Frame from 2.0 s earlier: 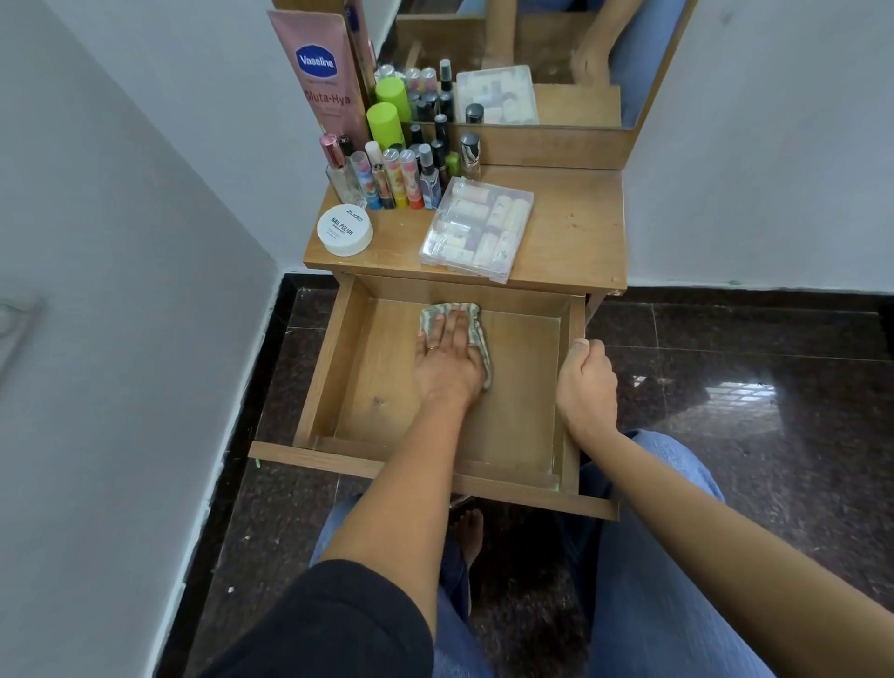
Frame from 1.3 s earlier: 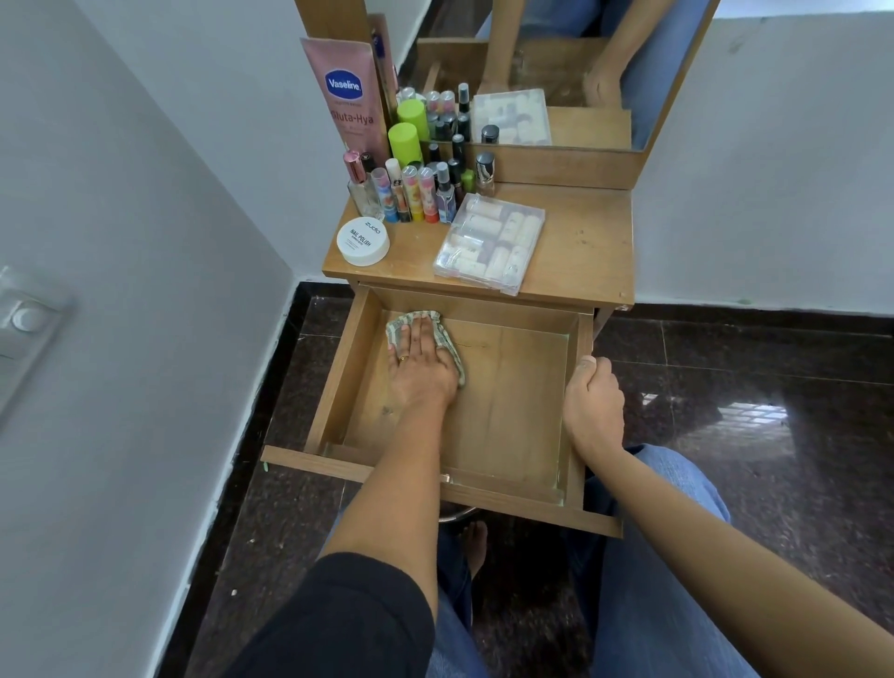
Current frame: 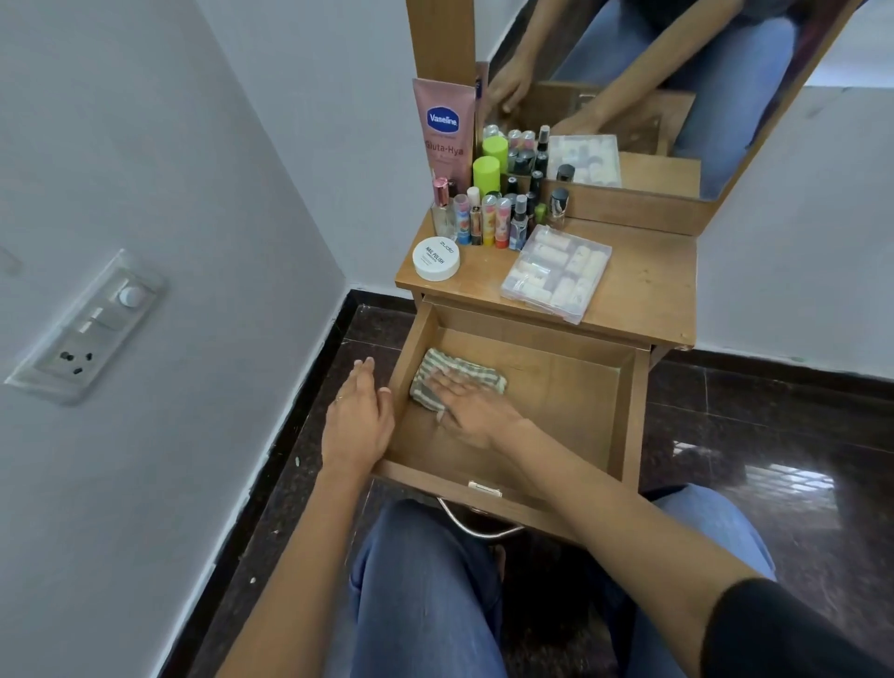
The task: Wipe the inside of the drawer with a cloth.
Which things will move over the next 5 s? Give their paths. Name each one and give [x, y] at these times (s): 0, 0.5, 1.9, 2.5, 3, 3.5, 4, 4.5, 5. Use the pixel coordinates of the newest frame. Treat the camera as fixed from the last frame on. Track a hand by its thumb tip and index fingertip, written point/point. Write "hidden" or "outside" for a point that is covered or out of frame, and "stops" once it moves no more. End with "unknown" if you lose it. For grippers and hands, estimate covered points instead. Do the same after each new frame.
green checked cloth: [455, 379] [468, 347] [497, 433] [436, 414] [568, 453] [560, 464] [564, 466] [558, 470] [576, 425]
left hand: [381, 387]/[365, 359] [372, 390]/[372, 365] [376, 388]/[380, 367] stops
right hand: [438, 409]/[428, 371] [447, 371]/[438, 333] [539, 449]/[477, 466] [466, 441]/[420, 449] [600, 489]/[571, 509] [583, 486]/[543, 397] [582, 459]/[542, 391] [586, 465]/[530, 406] [601, 419]/[539, 363]

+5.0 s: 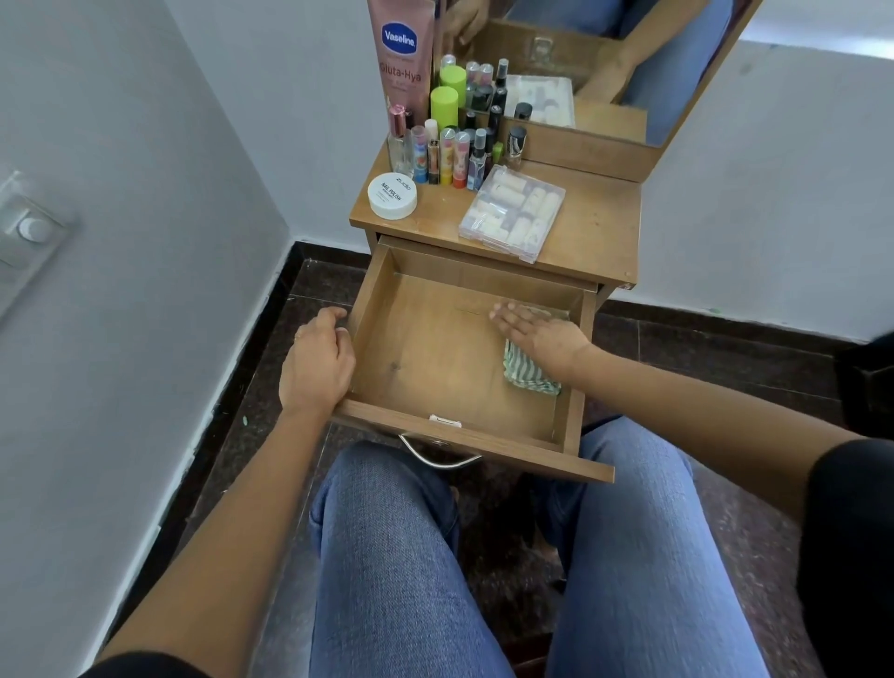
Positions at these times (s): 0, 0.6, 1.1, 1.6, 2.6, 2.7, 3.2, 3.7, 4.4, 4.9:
green checked cloth: [529, 361] [526, 377] [515, 404] [527, 370] [535, 322] [538, 318] [537, 326] [434, 312] [415, 304] [407, 375]
right hand: [551, 354]/[495, 303] [545, 368]/[485, 316] [533, 398]/[473, 357] [542, 362]/[495, 305] [500, 341]/[546, 321] [501, 333]/[548, 312] [492, 322]/[550, 305] [412, 332]/[435, 293] [408, 336]/[407, 283] [434, 395]/[380, 380]

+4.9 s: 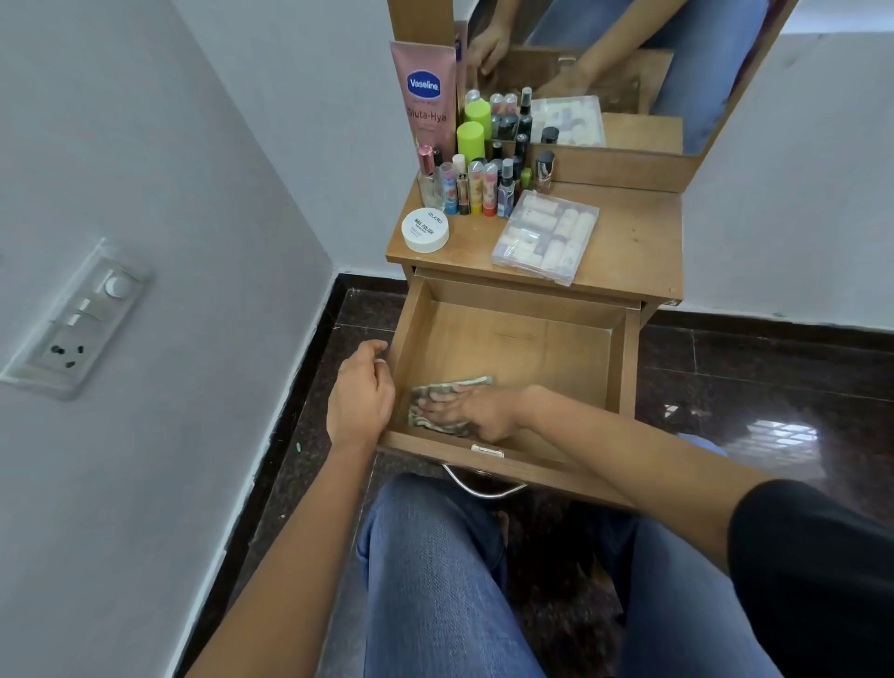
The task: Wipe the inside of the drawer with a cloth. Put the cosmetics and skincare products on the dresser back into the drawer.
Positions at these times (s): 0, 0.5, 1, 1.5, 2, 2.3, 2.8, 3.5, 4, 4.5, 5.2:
green checked cloth: [447, 403] [539, 422] [663, 230] [647, 213] stops
clear plastic box of false nails: [545, 238] [545, 238] [545, 238] [545, 238] [545, 236] [548, 284] [563, 368] [581, 358] [569, 360] stops
left hand: [375, 360]/[379, 342] [375, 358]/[379, 342] [376, 357]/[381, 342] [375, 357]/[379, 341] [373, 357]/[379, 342] [377, 356]/[384, 340] [521, 362]/[519, 373] [550, 381]/[539, 362] [504, 359]/[486, 333] [390, 370]/[354, 349] [406, 367]/[382, 335]
right hand: [475, 422]/[421, 409] [566, 407]/[528, 411] [692, 245]/[677, 208] [620, 232]/[630, 204] [560, 318]/[558, 270] [563, 325]/[560, 299] [576, 403]/[566, 379] [624, 382]/[645, 348] [621, 383]/[643, 347] [494, 278]/[487, 261] [439, 162]/[414, 139]

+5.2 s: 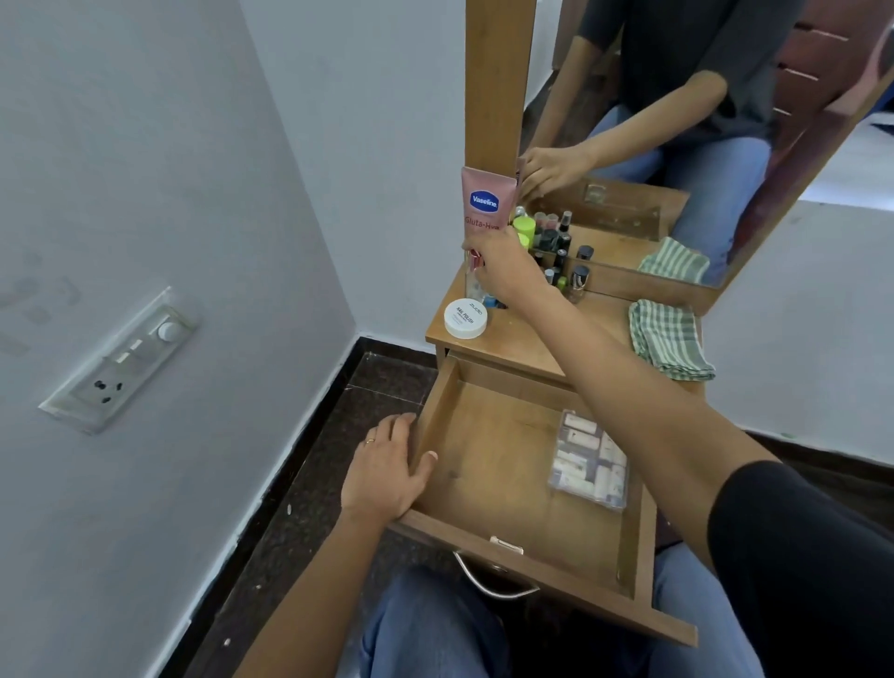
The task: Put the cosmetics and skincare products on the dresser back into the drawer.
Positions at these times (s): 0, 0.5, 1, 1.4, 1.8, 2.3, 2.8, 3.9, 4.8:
pink Vaseline tube: [486, 212] [483, 216] [475, 136] [540, 428] [540, 516] [557, 537] [561, 539] [549, 555] [549, 555]
blue-grey nail polish bottle: [544, 297] [544, 297] [544, 297] [544, 297] [544, 297] [544, 297] [544, 297] [549, 293] [432, 451]
left hand: [432, 447]/[411, 412] [418, 440]/[404, 415] [414, 439]/[405, 419] [414, 442]/[406, 425] [415, 440]/[405, 424] [412, 440]/[405, 424] [411, 441]/[405, 425] [411, 440]/[408, 426] [398, 437]/[402, 424]
right hand: [487, 264]/[468, 242] [502, 186]/[507, 174] [508, 105]/[513, 108] [523, 347]/[510, 356] [500, 455]/[497, 458] [517, 498]/[485, 477] [524, 486]/[497, 467] [545, 305]/[549, 300] [435, 469]/[435, 450]

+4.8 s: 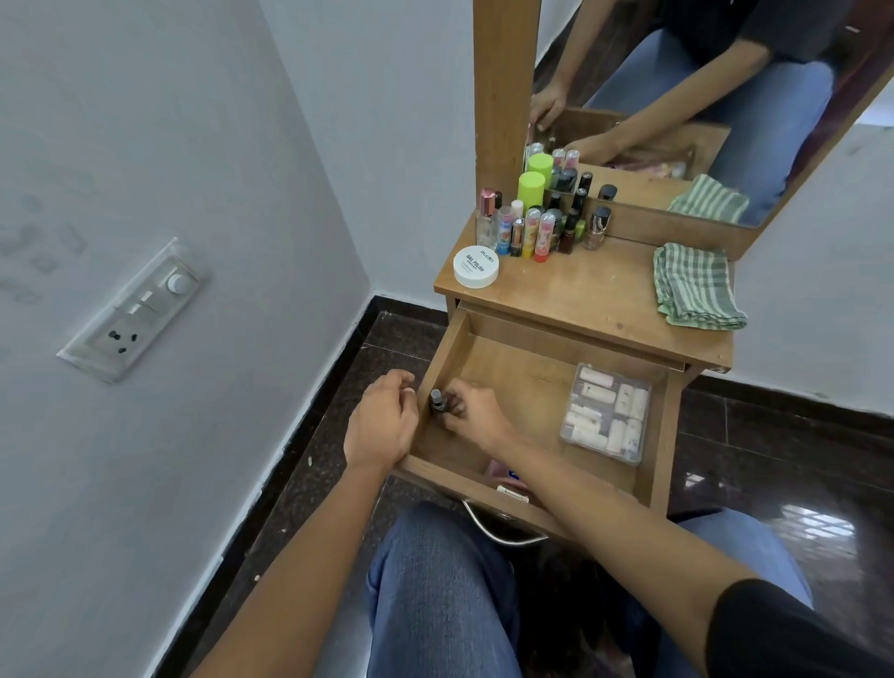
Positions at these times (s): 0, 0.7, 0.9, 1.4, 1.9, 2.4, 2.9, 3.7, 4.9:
pink and red lip balm: [543, 238] [543, 238] [545, 233] [562, 245] [467, 441] [443, 444] [423, 439] stops
yellow lip balm: [529, 235] [529, 235] [529, 235] [529, 235] [529, 235] [529, 235] [529, 235] [534, 226] [443, 449]
left hand: [406, 388]/[411, 375] [408, 387]/[411, 376] [408, 386]/[412, 375] [407, 387]/[412, 377] [399, 388]/[409, 376] [396, 387]/[407, 374] [397, 387]/[408, 375] [399, 382]/[411, 377] [403, 389]/[390, 378]
right hand: [445, 421]/[445, 402] [548, 264]/[564, 235] [544, 248]/[550, 205] [554, 250]/[567, 231] [472, 454]/[455, 443] [451, 459]/[443, 447] [433, 452]/[429, 441] [537, 236]/[537, 213] [449, 455]/[439, 449]

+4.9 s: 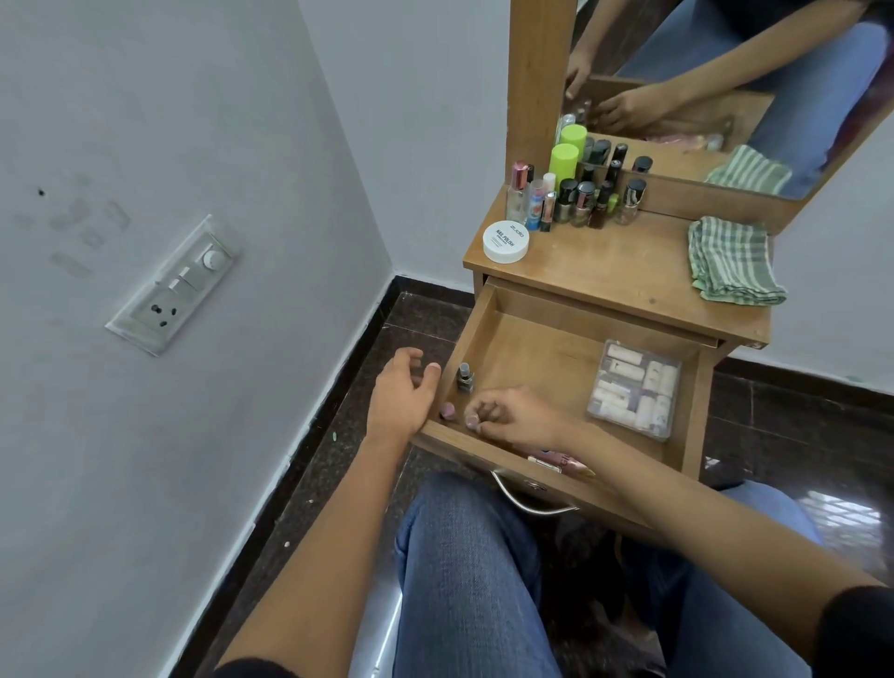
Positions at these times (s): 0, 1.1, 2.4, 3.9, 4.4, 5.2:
blue and pink lip balm: [535, 207] [535, 207] [510, 379] [475, 421] stops
slim lipstick with metallic cap: [548, 212] [548, 212] [548, 212] [548, 212] [552, 214] [498, 430]
left hand: [433, 362]/[420, 352] [429, 366]/[429, 361] [429, 367]/[431, 366] stops
right hand: [478, 427]/[468, 421] [531, 272]/[527, 255] [514, 375]/[509, 369] [557, 214]/[554, 184] [560, 214]/[559, 205] [515, 433]/[499, 427]

